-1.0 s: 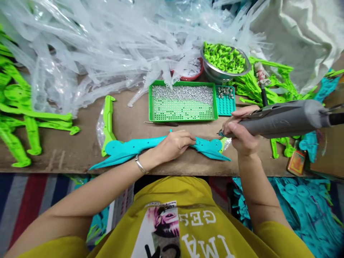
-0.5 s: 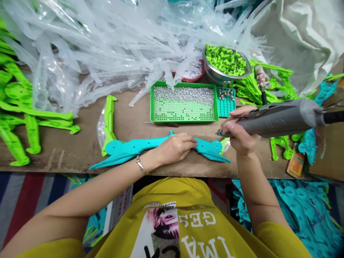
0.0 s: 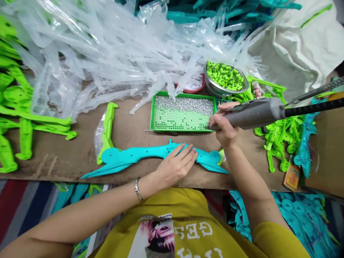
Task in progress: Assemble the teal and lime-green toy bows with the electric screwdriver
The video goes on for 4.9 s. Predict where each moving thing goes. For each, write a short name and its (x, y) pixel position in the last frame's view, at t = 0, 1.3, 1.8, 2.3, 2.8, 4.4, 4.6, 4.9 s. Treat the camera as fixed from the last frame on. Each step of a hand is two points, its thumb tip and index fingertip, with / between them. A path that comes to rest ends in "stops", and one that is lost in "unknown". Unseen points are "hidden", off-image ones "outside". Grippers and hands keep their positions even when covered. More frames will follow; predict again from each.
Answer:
gray electric screwdriver: (250, 115) (231, 110) (244, 134) (230, 146) hidden (216, 141) (218, 129) (222, 109)
left hand: (191, 162)/(197, 155) (195, 170)/(200, 157) (197, 169)/(201, 157) (199, 169)/(201, 157) (199, 168)/(200, 157) (199, 169)/(203, 159) (198, 169)/(203, 159) (195, 169)/(201, 161)
right hand: (216, 114)/(221, 109) (202, 115)/(209, 110) (206, 135)/(211, 126) (194, 149)/(200, 140) unknown

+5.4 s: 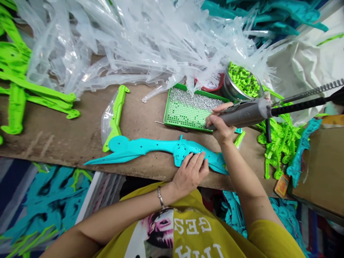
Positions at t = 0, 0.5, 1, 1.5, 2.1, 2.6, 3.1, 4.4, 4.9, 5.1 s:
gray electric screwdriver: (243, 113) (277, 163) (256, 157) (260, 120) (285, 126) (285, 170) (292, 153) (244, 113) (269, 132) (247, 143)
teal and lime-green toy bow: (180, 150) (180, 150) (180, 150) (179, 150) (180, 150) (179, 150) (179, 151) (181, 151) (190, 148) (190, 149)
left hand: (202, 167)/(208, 162) (202, 169)/(213, 162) (203, 169)/(213, 162) (202, 168)/(213, 162) (201, 169)/(213, 162) (201, 169)/(213, 162) (200, 169)/(213, 162) (179, 166)/(172, 142) (191, 164)/(184, 142) (191, 164)/(184, 142)
right hand: (211, 115)/(217, 111) (234, 156)/(239, 147) (216, 158)/(221, 153) (229, 117)/(233, 113) (242, 122)/(246, 117) (247, 159)/(252, 156) (245, 149)/(248, 140) (212, 116)/(218, 112) (222, 129)/(227, 120) (203, 143)/(209, 133)

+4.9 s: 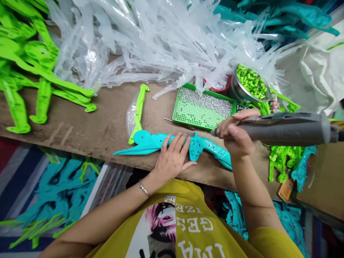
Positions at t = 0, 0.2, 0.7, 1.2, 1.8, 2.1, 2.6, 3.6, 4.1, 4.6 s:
gray electric screwdriver: (277, 130) (255, 139) (229, 132) (226, 105) (264, 143) (254, 164) (242, 157) (247, 111) (215, 135) (215, 117)
left hand: (196, 161)/(190, 139) (196, 161)/(190, 139) (197, 161)/(190, 139) (197, 161)/(189, 139) (197, 162)/(190, 138) (196, 161)/(191, 138) (195, 160)/(190, 138) (192, 162)/(199, 152) stops
right hand: (231, 126)/(236, 118) (212, 139)/(218, 130) (192, 144)/(199, 133) (193, 107)/(200, 101) (214, 140)/(221, 129) (212, 161)/(216, 150) (200, 159)/(204, 152) (215, 110)/(222, 107) (176, 138)/(181, 127) (174, 124)/(178, 114)

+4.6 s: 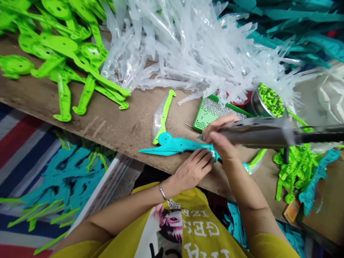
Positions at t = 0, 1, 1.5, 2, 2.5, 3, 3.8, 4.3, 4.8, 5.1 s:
gray electric screwdriver: (253, 133) (255, 115) (226, 143) (247, 139) (262, 125) (270, 126) (183, 123) (292, 135) (300, 148) (288, 143)
teal and lime-green toy bow: (211, 150) (213, 148) (202, 150) (207, 149) (212, 150) (211, 150) (203, 148) (211, 152) (217, 154) (216, 154)
left hand: (208, 168)/(214, 161) (208, 168)/(214, 159) (207, 169)/(213, 163) (208, 168)/(214, 161) (207, 168)/(215, 159) (207, 168)/(216, 159) (205, 167)/(212, 162) (206, 167)/(216, 160) (205, 170)/(210, 166) (200, 164)/(212, 156)
right hand: (210, 133)/(213, 124) (223, 113)/(229, 109) (191, 143)/(195, 134) (212, 130)/(218, 122) (232, 117)/(233, 119) (232, 118)/(234, 118) (145, 136)/(158, 136) (246, 133)/(242, 122) (260, 148)/(260, 135) (250, 151)/(255, 132)

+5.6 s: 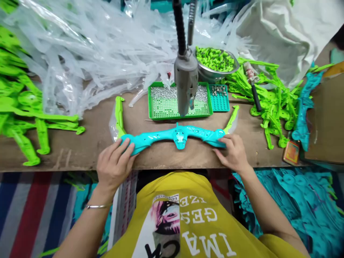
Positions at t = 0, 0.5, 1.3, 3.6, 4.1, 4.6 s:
teal and lime-green toy bow: (180, 135) (175, 127) (178, 141) (181, 146) stops
left hand: (135, 154)/(135, 146) (111, 141)/(113, 136) (165, 149)/(168, 133) (193, 149)/(191, 135) stops
right hand: (218, 146)/(219, 139) (222, 136)/(219, 133) (214, 156)/(215, 148) (177, 77)/(179, 76) unknown

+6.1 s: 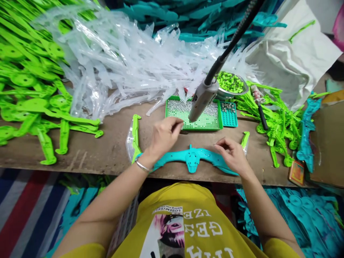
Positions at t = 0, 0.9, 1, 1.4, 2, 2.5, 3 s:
teal and lime-green toy bow: (192, 158) (195, 157) (195, 157) (194, 157) (193, 159) (185, 183) (182, 192)
small hammer with cloth-wrapped head: (260, 107) (260, 107) (260, 107) (260, 107) (261, 105) (271, 108) (269, 186)
left hand: (183, 124)/(185, 122) (195, 172)/(196, 148) (195, 172)/(196, 148) (194, 171)/(194, 146) (192, 170)/(196, 146) (185, 194)/(192, 171) (183, 206)/(192, 181)
right hand: (214, 144)/(215, 147) (218, 153)/(218, 155) (219, 154)/(219, 156) (217, 154)/(216, 158) (258, 112)/(262, 106) (265, 113)/(266, 112) (267, 197)/(266, 184)

